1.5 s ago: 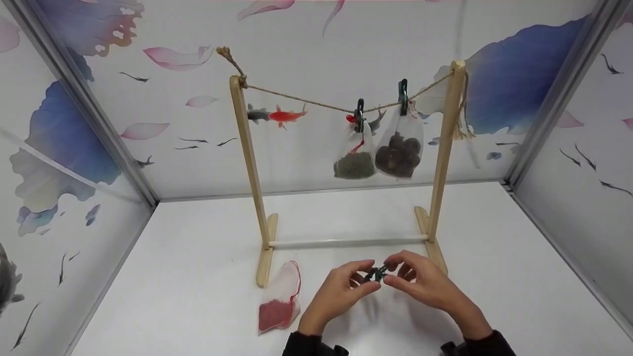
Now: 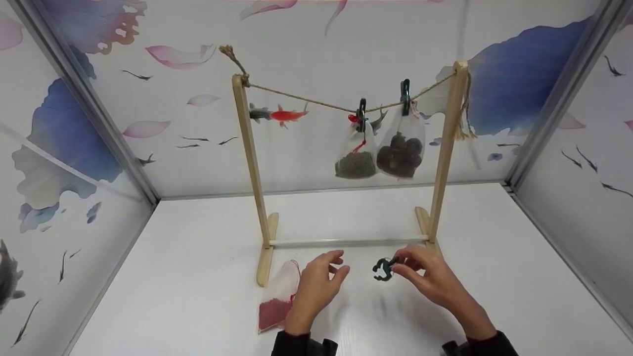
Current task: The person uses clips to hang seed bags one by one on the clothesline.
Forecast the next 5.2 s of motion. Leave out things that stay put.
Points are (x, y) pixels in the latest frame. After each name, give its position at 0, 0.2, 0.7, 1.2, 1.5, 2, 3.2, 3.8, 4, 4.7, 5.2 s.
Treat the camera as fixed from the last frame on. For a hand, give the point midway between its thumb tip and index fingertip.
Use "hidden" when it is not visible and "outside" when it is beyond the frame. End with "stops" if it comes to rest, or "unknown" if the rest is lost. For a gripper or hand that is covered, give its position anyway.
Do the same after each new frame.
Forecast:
dark green clip: (386, 268) (386, 268) (386, 268) (384, 268) (384, 268) (383, 268) (381, 262) (357, 211) (337, 169) (315, 93) (305, 99)
mesh bag of red seeds: (278, 301) (278, 301) (278, 301) (287, 300) (289, 300) (288, 301) (306, 254) (289, 186) (288, 163) (288, 136) (295, 133)
left hand: (351, 260) (336, 258) (291, 265) (286, 274) (289, 278) (289, 287) (305, 250) (282, 188) (281, 168) (281, 143) (285, 137)
right hand: (397, 265) (398, 266) (398, 265) (395, 266) (395, 265) (393, 267) (391, 260) (370, 213) (352, 174) (329, 89) (316, 93)

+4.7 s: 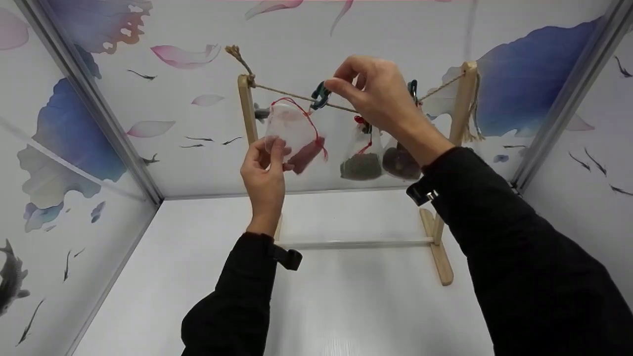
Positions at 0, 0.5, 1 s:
dark green clip: (321, 94) (311, 100) (306, 107)
right hand: (335, 89) (322, 94) (317, 99)

